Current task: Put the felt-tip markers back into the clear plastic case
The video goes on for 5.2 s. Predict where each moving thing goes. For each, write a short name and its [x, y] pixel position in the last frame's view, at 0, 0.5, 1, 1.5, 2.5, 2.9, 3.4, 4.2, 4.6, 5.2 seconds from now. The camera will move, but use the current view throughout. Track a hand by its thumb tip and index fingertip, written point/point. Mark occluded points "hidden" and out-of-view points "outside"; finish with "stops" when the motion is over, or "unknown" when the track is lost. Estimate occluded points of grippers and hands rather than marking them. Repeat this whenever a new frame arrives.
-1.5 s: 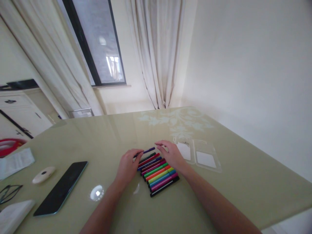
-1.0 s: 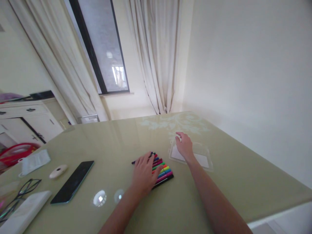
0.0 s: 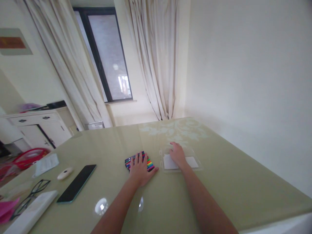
clear plastic case: [180, 161] [177, 160] [170, 159] [168, 162] stops
black marker: [154, 176] [146, 171] [140, 166] [140, 163] [149, 157] [154, 159] [152, 162] stops
pink marker: [151, 168] [143, 162] [144, 162] hidden hidden hidden hidden hidden hidden [143, 163]
light blue marker: [151, 166] [143, 160] [130, 168] stops
yellow marker: [150, 165] [143, 159] [136, 164] stops
orange marker: [150, 164] [142, 158] hidden hidden [124, 153] stops
bright green marker: [149, 162] [142, 157] [138, 158] [132, 158] stops
dark purple marker: [133, 157] [128, 152] stops
left hand: [158, 167]/[146, 154] [148, 162]/[140, 150] [146, 165]/[145, 162] [146, 151]/[147, 155] [148, 152]/[147, 154] [152, 164]/[153, 164] [150, 162]/[153, 165] [158, 177]/[156, 163] [158, 177]/[156, 166] [144, 164]/[143, 165]
right hand: [173, 149]/[171, 143] [171, 152]/[168, 150] [167, 153]/[164, 150] [164, 155]/[161, 152] [150, 156]/[150, 152] [156, 158]/[156, 154] [152, 161]/[153, 160] [157, 161]/[153, 162] [157, 162]/[153, 162] [158, 158]/[154, 158]

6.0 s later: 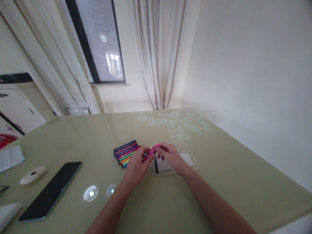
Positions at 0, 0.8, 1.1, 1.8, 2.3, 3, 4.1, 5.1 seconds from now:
pink marker: [152, 152] [163, 150] [159, 160] stops
light blue marker: [126, 166] [126, 166] [126, 166] [126, 166] [142, 158] [158, 147] [164, 154] [162, 160]
yellow marker: [126, 163] [126, 163] [126, 163] [126, 163] [126, 163] [126, 163] [126, 163] [139, 154]
left hand: [154, 154]/[152, 153] [160, 171]/[157, 153] [160, 176]/[159, 153] [160, 176]/[159, 157] [141, 157]/[140, 158] [154, 154]/[156, 154] [163, 176]/[161, 155] [142, 154]/[141, 153]
right hand: [155, 148]/[154, 150] [162, 143]/[160, 143] [158, 152]/[157, 149] [159, 154]/[157, 156] [158, 150]/[158, 153] [161, 141]/[160, 144] [163, 145]/[162, 148] [162, 151]/[161, 153]

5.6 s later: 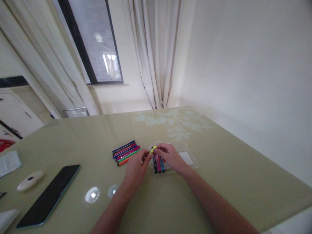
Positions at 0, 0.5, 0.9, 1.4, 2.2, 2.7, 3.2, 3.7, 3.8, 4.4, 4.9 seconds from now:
yellow marker: [152, 151] [159, 147] [164, 144] [166, 154] [163, 155] stops
orange marker: [129, 159] [129, 159] [129, 159] [129, 159] [137, 154] [153, 149] [156, 145] [155, 148] [156, 148] [166, 156] [165, 157]
left hand: [152, 153]/[151, 155] [155, 155]/[155, 153] [156, 156]/[155, 154] [164, 175]/[165, 158] [135, 155]/[134, 155] [153, 153]/[153, 153] [152, 153]/[152, 152] [154, 155]/[151, 154] [155, 157]/[153, 153] [164, 174]/[165, 161] [164, 173]/[169, 164]
right hand: [154, 148]/[154, 153] [156, 147]/[156, 147] [160, 143]/[158, 141] [162, 153]/[162, 150] [164, 147]/[163, 150] [156, 147]/[155, 151] [160, 144]/[159, 140] [159, 144]/[156, 142] [160, 142]/[158, 140] [165, 149]/[163, 146] [165, 153]/[164, 154]

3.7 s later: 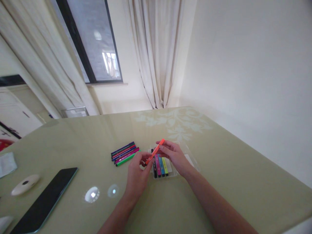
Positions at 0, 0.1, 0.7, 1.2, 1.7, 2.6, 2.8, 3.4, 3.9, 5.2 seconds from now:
orange marker: [155, 152] [156, 152] [166, 160] stops
bright green marker: [127, 159] [127, 159] [127, 159] [127, 159] [127, 159] [152, 154] [156, 150] [154, 153] [169, 153] [167, 159]
left hand: [154, 157]/[151, 156] [155, 159]/[153, 156] [164, 177]/[165, 163] [164, 176]/[169, 167] [155, 164]/[158, 158] [149, 155]/[152, 154] [152, 156]/[153, 154] [153, 158]/[152, 157] [166, 177]/[167, 162] [164, 175]/[172, 165]
right hand: [159, 146]/[156, 144] [161, 145]/[158, 142] [165, 151]/[163, 147] [165, 155]/[164, 156] [165, 153]/[164, 154] [156, 151]/[154, 152] [160, 145]/[159, 148] [157, 149]/[156, 145] [168, 145]/[167, 147] [167, 153]/[166, 154]

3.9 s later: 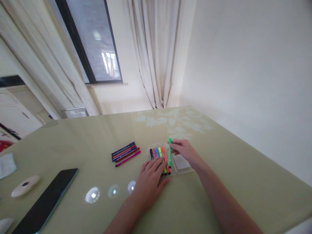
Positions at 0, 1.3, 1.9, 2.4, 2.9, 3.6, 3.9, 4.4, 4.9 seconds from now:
clear plastic case: [173, 160] [173, 160] [173, 160] [173, 160] [171, 160] [166, 160] stops
bright green marker: [170, 153] [168, 160] [168, 160] [168, 160] [168, 160] [162, 159] [162, 162] stops
magenta marker: [128, 159] [128, 159] [128, 159] [128, 159] [128, 159] [128, 159] [137, 153] [150, 152] [154, 156]
left hand: [167, 178]/[168, 162] [165, 176]/[173, 165] [163, 176]/[173, 165] [164, 176]/[173, 166] [163, 176]/[173, 166] [165, 175]/[168, 168] [137, 156]/[137, 155] [145, 154]/[145, 154] [153, 157]/[153, 155]
right hand: [169, 145]/[168, 147] [167, 153]/[167, 154] [167, 153]/[166, 155] [167, 153]/[166, 155] [167, 153]/[167, 155] [163, 154]/[162, 155] [162, 155]/[160, 156] [156, 151]/[154, 152] [158, 148]/[157, 149]

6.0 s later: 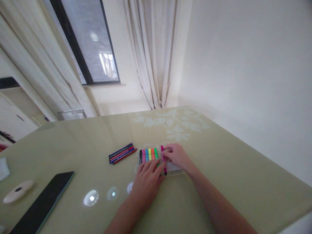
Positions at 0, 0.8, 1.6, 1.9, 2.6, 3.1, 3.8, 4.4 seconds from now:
brown marker: [125, 157] [130, 153] [156, 155] [170, 153] [164, 162] stops
dark blue marker: [122, 155] [122, 155] [122, 155] [122, 155] [122, 155] [129, 154] [151, 155] [169, 156]
left hand: [160, 175]/[165, 163] [126, 157]/[127, 155] [157, 166]/[157, 157] [164, 177]/[166, 163] [162, 175]/[167, 165] [124, 157]/[123, 156] [151, 159]/[152, 156] [165, 178]/[163, 160]
right hand: [161, 153]/[160, 153] [162, 151]/[162, 154] [159, 143]/[159, 149] [167, 144]/[166, 146] [165, 154]/[165, 156] [166, 149]/[165, 152] [154, 150]/[155, 155] [166, 148]/[165, 149]

